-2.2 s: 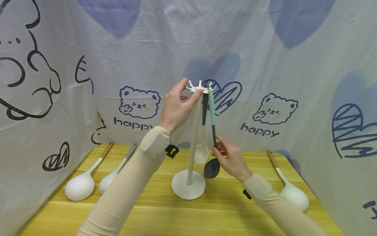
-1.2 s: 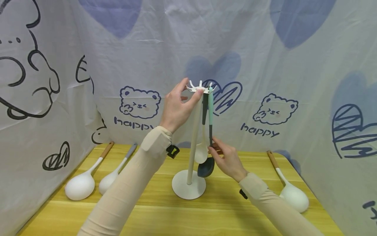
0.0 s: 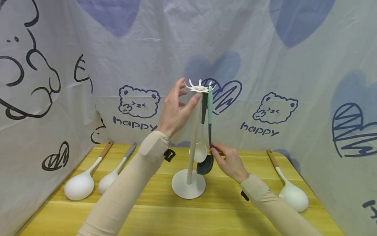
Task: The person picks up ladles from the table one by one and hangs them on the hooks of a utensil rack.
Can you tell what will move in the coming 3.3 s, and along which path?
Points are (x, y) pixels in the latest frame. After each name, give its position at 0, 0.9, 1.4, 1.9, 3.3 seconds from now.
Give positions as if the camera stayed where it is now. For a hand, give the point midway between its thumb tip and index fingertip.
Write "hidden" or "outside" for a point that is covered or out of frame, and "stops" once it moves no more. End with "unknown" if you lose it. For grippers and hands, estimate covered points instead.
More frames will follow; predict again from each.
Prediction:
left hand: (191, 88) (181, 110) (177, 120) (174, 132) (164, 149)
right hand: (208, 146) (212, 147) (214, 151) (217, 156) (239, 163)

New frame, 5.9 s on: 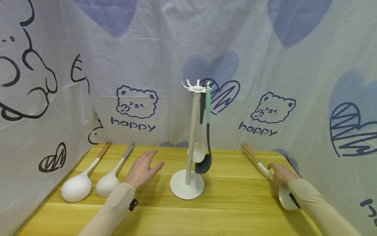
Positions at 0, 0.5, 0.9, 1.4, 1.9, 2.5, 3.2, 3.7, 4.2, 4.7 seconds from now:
white ladle with wooden handle: (269, 174) (263, 167) (260, 162) (256, 156) (247, 154) (240, 149) (235, 146) (230, 144) (227, 141) (225, 140)
right hand: (266, 170) (262, 169) (258, 167) (252, 163) (243, 159) (237, 155) (231, 153) (226, 152) (223, 150) (221, 149)

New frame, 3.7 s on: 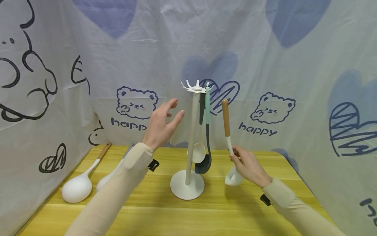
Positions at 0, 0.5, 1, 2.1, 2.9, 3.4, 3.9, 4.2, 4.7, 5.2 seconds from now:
white ladle with wooden handle: (230, 144) (227, 141) (224, 140) (218, 137) (211, 138) (209, 138) (206, 137) stops
left hand: (181, 106) (183, 91) (190, 86) (192, 86) (192, 86) (192, 86) (191, 86) (191, 86) (190, 90) (182, 99)
right hand: (226, 152) (223, 150) (221, 149) (215, 147) (208, 147) (205, 146) (202, 146) (202, 146) (203, 146) (208, 144)

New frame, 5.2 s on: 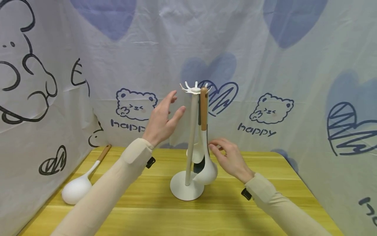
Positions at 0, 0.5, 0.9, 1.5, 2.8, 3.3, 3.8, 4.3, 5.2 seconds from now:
white ladle with gray handle: hidden (115, 191) (115, 191) (115, 191) (115, 191) (118, 169) (118, 169) (119, 169) (121, 168)
left hand: (180, 100) (168, 113) (158, 121) (150, 134) (133, 156) (127, 163) (123, 166) stops
right hand: (207, 144) (212, 144) (213, 146) (219, 149) (226, 153) (226, 153) (225, 156) (224, 156) (221, 157)

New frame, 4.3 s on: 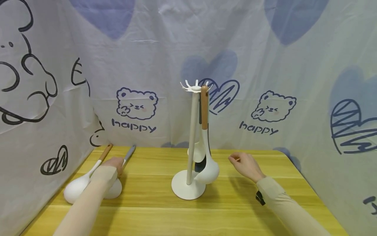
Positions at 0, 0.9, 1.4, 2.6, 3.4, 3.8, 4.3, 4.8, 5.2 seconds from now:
white ladle with gray handle: (120, 168) (122, 167) (129, 162) (153, 132) (165, 125) (166, 122) stops
left hand: (122, 168) (124, 167) (131, 164) (156, 142) (167, 134) (169, 132) stops
right hand: (226, 155) (223, 156) (223, 156) (214, 132) (210, 102) (208, 89) (202, 87) stops

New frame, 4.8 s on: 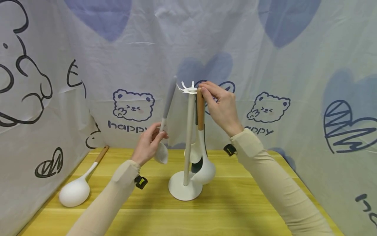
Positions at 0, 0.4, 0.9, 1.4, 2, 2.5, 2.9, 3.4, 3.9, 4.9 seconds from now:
white ladle with gray handle: (163, 122) (163, 123) (163, 124) (157, 122) (148, 118) (145, 115) (146, 117) (152, 122) (161, 126) (173, 130)
left hand: (166, 129) (165, 130) (165, 129) (158, 125) (150, 122) (146, 118) (148, 120) (153, 124) (163, 132) (174, 141)

